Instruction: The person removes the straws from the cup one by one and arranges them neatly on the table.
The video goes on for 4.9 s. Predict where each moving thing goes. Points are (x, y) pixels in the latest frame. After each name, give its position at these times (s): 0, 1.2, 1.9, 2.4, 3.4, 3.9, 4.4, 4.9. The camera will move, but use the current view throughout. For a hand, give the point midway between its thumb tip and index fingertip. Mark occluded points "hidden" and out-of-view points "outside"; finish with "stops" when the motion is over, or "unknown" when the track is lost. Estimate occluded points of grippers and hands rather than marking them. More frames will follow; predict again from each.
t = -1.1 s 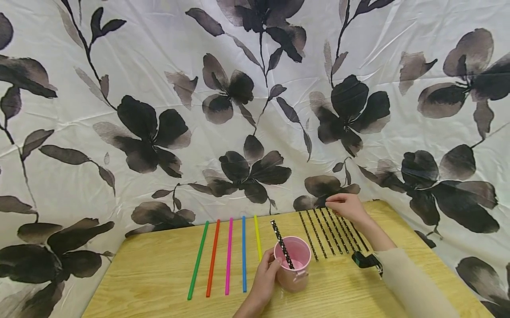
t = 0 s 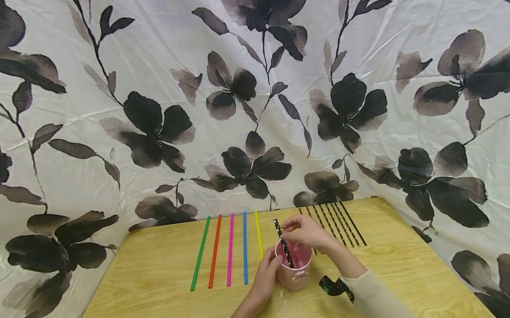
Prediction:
black patterned paper straw: (285, 245) (285, 247) (285, 246) (313, 197) (346, 199) (360, 215) (362, 224) (363, 224)
right hand: (274, 231) (272, 233) (269, 230) (302, 173) (328, 183) (338, 196) (344, 206) (347, 212)

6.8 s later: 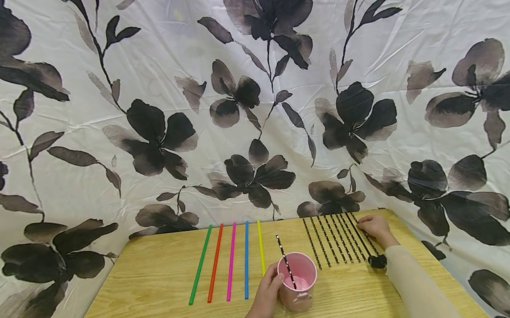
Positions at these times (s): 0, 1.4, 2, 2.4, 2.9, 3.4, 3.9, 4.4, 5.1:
black paper straw with white spots: (286, 261) (286, 261) (286, 261) (286, 261) (289, 261) (285, 257) (293, 221) (327, 210) (353, 207)
right hand: (349, 223) (324, 202) (283, 222) (276, 237) (275, 246) (273, 241) (280, 191) (302, 181) (330, 188)

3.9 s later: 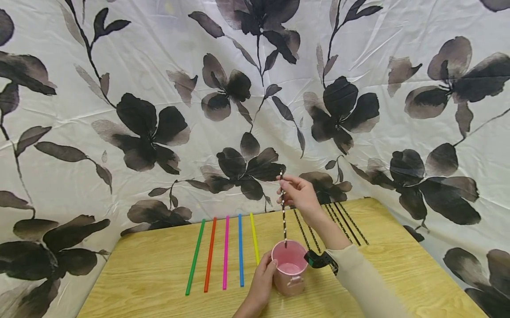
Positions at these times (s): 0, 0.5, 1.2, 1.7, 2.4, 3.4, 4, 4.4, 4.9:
black paper straw with white spots: (284, 210) (316, 199) (340, 196) (355, 204) (364, 217) (359, 220) stops
right hand: (270, 181) (292, 172) (318, 179) (334, 189) (346, 204) (344, 210) stops

